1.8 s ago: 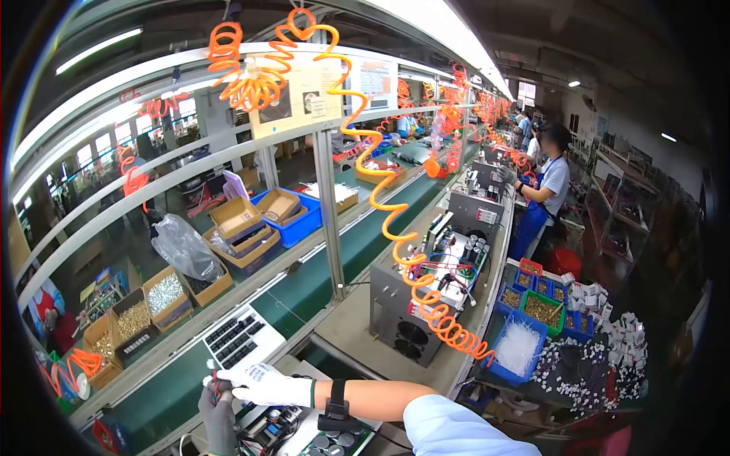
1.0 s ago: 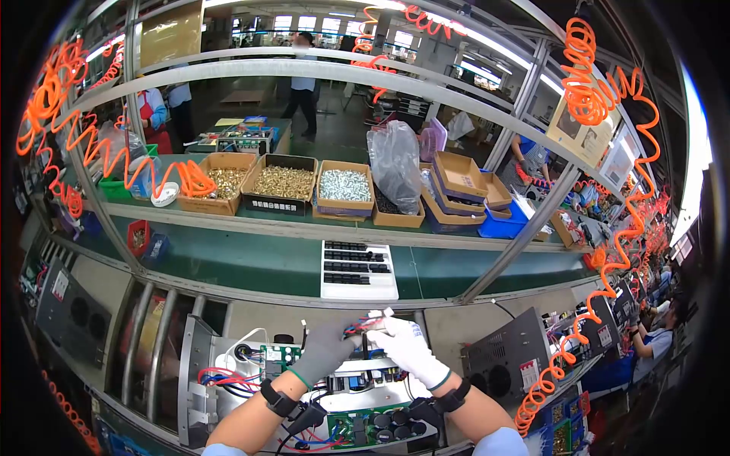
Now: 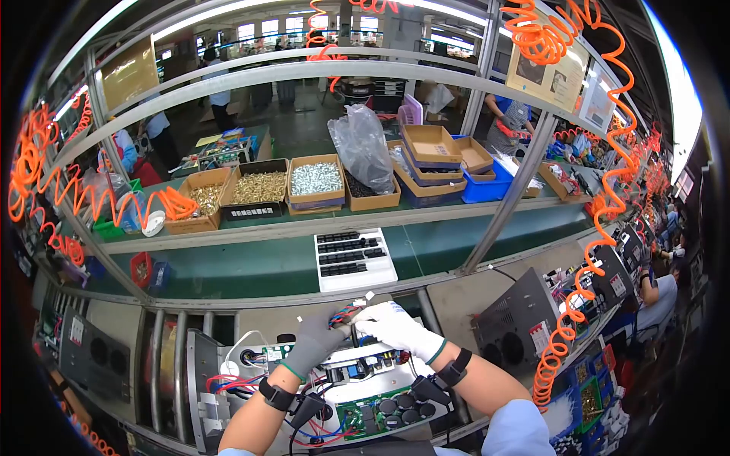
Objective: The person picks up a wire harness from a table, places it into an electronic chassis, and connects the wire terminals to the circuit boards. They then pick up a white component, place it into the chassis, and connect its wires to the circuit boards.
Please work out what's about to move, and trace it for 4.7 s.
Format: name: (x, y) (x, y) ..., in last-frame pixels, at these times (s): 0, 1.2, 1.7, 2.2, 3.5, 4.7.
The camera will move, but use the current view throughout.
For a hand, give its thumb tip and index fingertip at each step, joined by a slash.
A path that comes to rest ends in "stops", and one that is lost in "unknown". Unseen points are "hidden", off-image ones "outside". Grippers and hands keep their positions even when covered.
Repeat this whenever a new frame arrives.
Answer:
bunch of twisted wires with white connectors: (343, 315) (350, 327) (378, 364) outside (193, 408) (203, 434)
left hand: (349, 330)/(342, 315) (346, 335)/(345, 318) (368, 375)/(370, 357) outside/(367, 441) (196, 416)/(185, 406) (202, 441)/(197, 426)
right hand: (359, 326)/(357, 324) (350, 362)/(358, 335) (418, 327)/(390, 310) (483, 376)/(466, 363) (362, 403)/(362, 399) (452, 410)/(448, 399)

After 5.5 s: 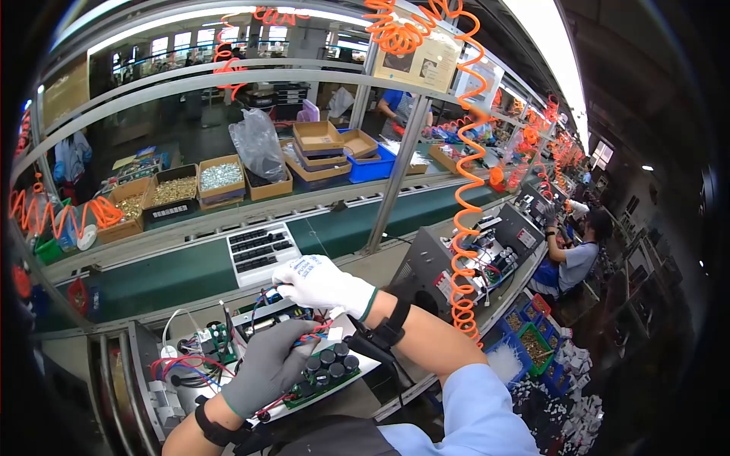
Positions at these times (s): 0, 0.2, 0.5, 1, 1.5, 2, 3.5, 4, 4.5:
bunch of twisted wires with white connectors: (310, 335) (336, 338) (364, 347) (364, 354) (360, 376) (208, 304) (241, 297) stops
left hand: (314, 345)/(317, 329) (334, 346)/(338, 326) (362, 355)/(350, 341) (354, 364)/(344, 353) (336, 376)/(337, 364) (215, 312)/(224, 304) (234, 308)/(236, 315) stops
right hand: (281, 290)/(280, 284) (267, 297)/(267, 292) (269, 305)/(272, 305) (270, 314)/(272, 317) (261, 316)/(258, 313) (226, 308)/(218, 296) (245, 314)/(246, 316) stops

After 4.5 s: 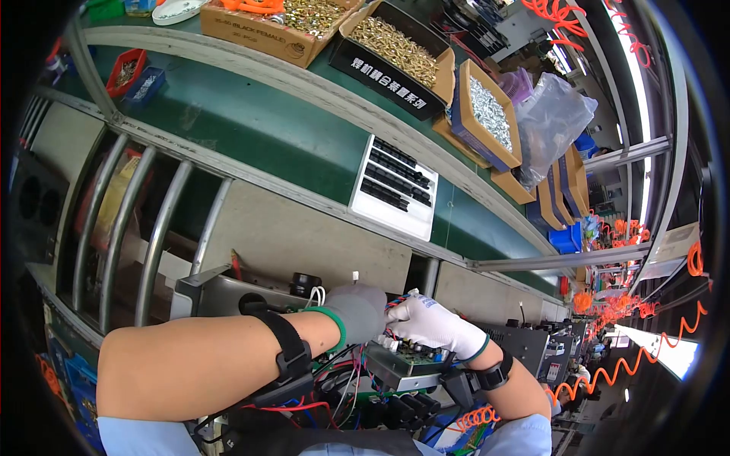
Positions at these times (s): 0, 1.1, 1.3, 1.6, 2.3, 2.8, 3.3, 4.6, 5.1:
bunch of twisted wires with white connectors: (395, 302) (461, 320) (480, 416) outside (245, 436) (223, 434) (223, 437) outside outside
red twisted wire with white connectors: hidden hidden hidden (524, 435) (466, 379) (470, 347) (466, 344) (427, 343) (427, 343)
left hand: (388, 318)/(365, 315) (466, 341)/(445, 327) (477, 432)/(459, 419) outside (228, 432)/(231, 417) (222, 418)/(235, 409) (231, 417)/(234, 408) outside outside
right hand: (393, 330)/(381, 327) (483, 356)/(481, 320) (514, 417)/(508, 384) (541, 452)/(531, 445) (358, 359)/(362, 349) (348, 341)/(361, 340) (352, 338)/(359, 336) outside outside/(487, 445)

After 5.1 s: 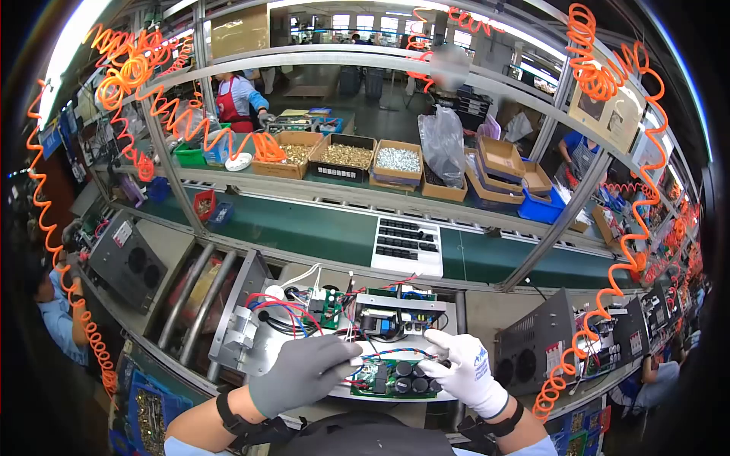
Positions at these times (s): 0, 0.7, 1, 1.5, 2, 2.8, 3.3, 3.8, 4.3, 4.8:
bunch of twisted wires with white connectors: (386, 352) (336, 254) (355, 247) (358, 292) (362, 297) (375, 285) (342, 280) hidden hidden hidden
left hand: (354, 364)/(359, 346) (323, 258)/(328, 257) (354, 266)/(360, 268) (348, 286)/(361, 286) (350, 295)/(365, 294) (346, 290)/(358, 294) (302, 258)/(313, 252) (300, 275)/(304, 270) (260, 274)/(266, 265) (261, 273)/(265, 265)
right hand: (424, 363)/(430, 333) (456, 254)/(454, 257) (450, 191)/(451, 194) (374, 287)/(377, 292) (376, 295)/(372, 297) (394, 279)/(384, 283) (351, 274)/(346, 279) (343, 299)/(355, 298) (346, 317)/(356, 312) (344, 319)/(354, 318)

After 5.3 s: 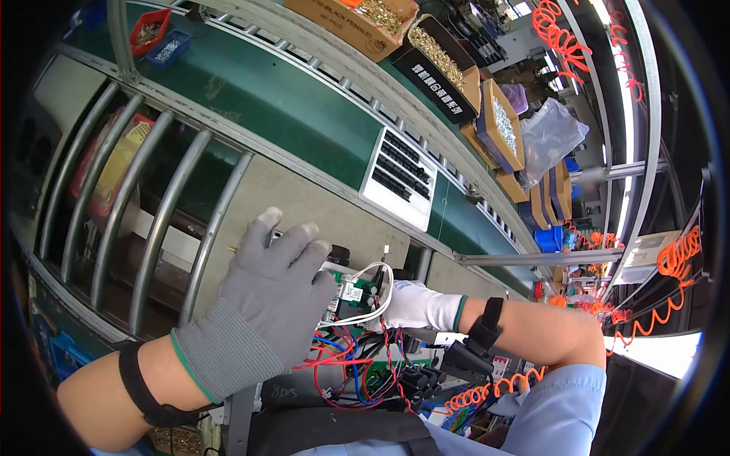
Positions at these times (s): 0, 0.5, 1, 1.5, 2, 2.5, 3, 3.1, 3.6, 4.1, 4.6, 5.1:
small black ferrite clamp: hidden hidden hidden hidden hidden hidden (405, 454) (408, 437) (429, 403) (441, 424) (383, 452) hidden
long red and blue power wires: (342, 359) (342, 359) (342, 359) (342, 359) (342, 359) (342, 359) (342, 359) (342, 359) (369, 377) (382, 375) (389, 392) (368, 348)
right hand: (377, 327)/(385, 317) (370, 329)/(386, 316) (383, 318)/(395, 307) (496, 392)/(489, 383) outside/(437, 443) outside (407, 448)/(381, 438) (413, 440)/(392, 429) (418, 416)/(406, 407) (438, 433)/(426, 432) outside/(373, 454) (394, 401)/(403, 384)

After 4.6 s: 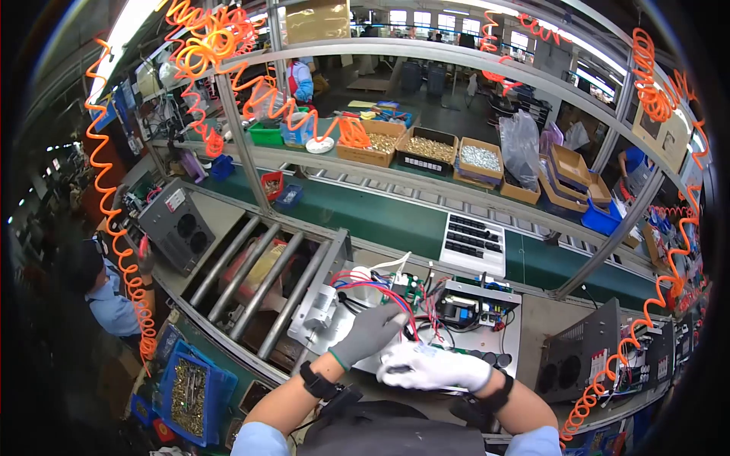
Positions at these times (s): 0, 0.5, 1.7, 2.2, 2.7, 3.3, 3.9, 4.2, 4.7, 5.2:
small black ferrite clamp: (397, 369) hidden (377, 299) (394, 288) (388, 291) (384, 296) (385, 296) (385, 302) stops
long red and blue power wires: (390, 293) (395, 291) (359, 299) (392, 316) (390, 305) (388, 301) (386, 298) (387, 301) (392, 303) (383, 304)
left hand: (403, 317)/(404, 313) (358, 295)/(340, 272) (366, 338)/(372, 321) (371, 302)/(371, 299) (369, 302)/(371, 299) (366, 297)/(367, 290) (371, 301)/(371, 293) (371, 303)/(375, 294) (373, 305)/(379, 298) (382, 308)/(385, 294)
right hand: (395, 382)/(390, 376) (434, 358)/(441, 343) (372, 301)/(379, 304) (392, 292)/(400, 296) (384, 291)/(385, 303) (388, 316)/(391, 310) (383, 310)/(390, 309) (382, 314)/(383, 303) (385, 311)/(385, 300) (387, 309)/(392, 307)

